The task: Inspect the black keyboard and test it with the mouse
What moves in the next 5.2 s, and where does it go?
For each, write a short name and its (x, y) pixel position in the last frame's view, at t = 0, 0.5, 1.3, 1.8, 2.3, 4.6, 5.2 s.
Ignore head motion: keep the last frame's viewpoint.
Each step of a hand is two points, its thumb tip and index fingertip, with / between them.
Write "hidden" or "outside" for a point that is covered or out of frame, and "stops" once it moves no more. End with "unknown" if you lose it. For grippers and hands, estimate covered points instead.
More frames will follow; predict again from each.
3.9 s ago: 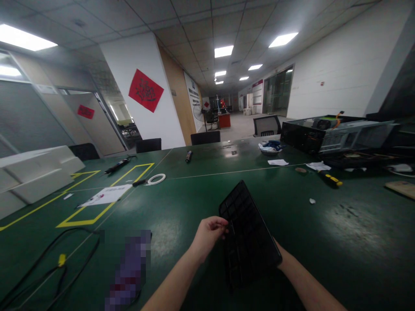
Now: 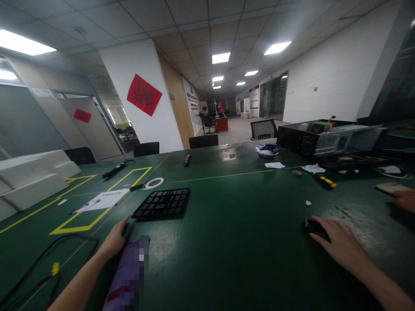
black keyboard: (163, 204) (163, 204) (162, 203) (244, 229) (248, 237) stops
black computer mouse: (317, 229) (312, 228) (247, 226) hidden hidden hidden hidden
right hand: (313, 232)/(314, 217) (311, 234)/(308, 220) (249, 236)/(246, 218) (248, 236)/(246, 221) (249, 228)/(244, 229) (251, 224)/(246, 231) unknown

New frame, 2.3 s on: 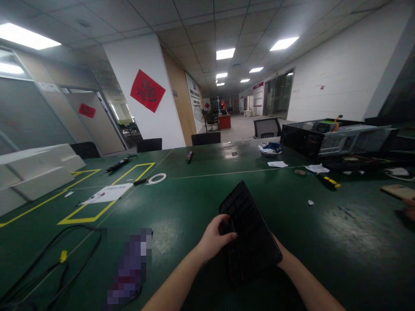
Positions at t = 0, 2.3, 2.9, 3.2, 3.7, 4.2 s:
black keyboard: (249, 233) (249, 232) (250, 234) (250, 234) (250, 235) (244, 226)
left hand: (232, 233)/(230, 220) (229, 228)/(230, 233) (229, 229)/(232, 228) (230, 227)/(230, 228) (224, 225)/(225, 223) (227, 224)/(223, 215)

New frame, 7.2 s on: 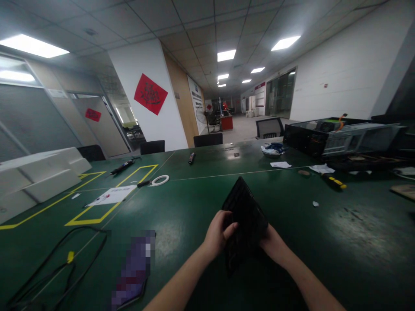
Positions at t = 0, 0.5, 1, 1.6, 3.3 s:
black keyboard: (244, 224) (249, 231) (251, 234) (252, 234) (249, 231)
left hand: (235, 224)/(232, 216) (236, 230)/(234, 219) (225, 215)/(224, 225) (232, 227)/(234, 232) (233, 231)/(228, 220)

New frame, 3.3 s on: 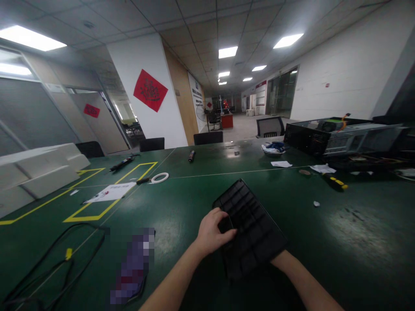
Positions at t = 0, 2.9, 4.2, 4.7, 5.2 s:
right hand: (248, 228)/(240, 221) (245, 234)/(241, 217) (251, 223)/(242, 222) (251, 220)/(242, 220) (251, 219)/(244, 218)

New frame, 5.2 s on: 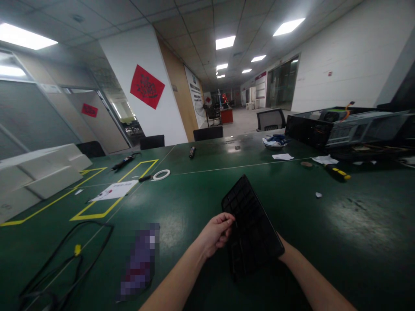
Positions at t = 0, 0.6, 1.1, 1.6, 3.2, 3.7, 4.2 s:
black keyboard: (251, 226) (251, 227) (251, 228) (248, 225) (177, 197) stops
black computer mouse: hidden hidden hidden hidden (347, 233) (291, 217) (253, 223)
left hand: (234, 221)/(233, 221) (232, 223)/(235, 223) (226, 216)/(227, 216) (232, 223)/(227, 213) (134, 220)/(132, 220) (155, 198)/(156, 200) (176, 194)/(173, 193)
right hand: (252, 212)/(246, 211) (252, 214)/(248, 212) (251, 213)/(243, 215) (247, 228)/(243, 213) (343, 236)/(349, 218) (292, 226)/(286, 209) (256, 232)/(250, 215)

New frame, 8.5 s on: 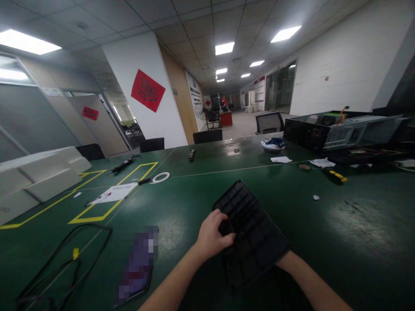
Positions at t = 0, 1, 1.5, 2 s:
black keyboard: (250, 235) (170, 197) stops
black computer mouse: hidden (317, 222) (339, 235) (277, 214)
right hand: (246, 236)/(240, 223) (316, 232)/(306, 211) (336, 240)/(336, 223) (277, 222)/(272, 205)

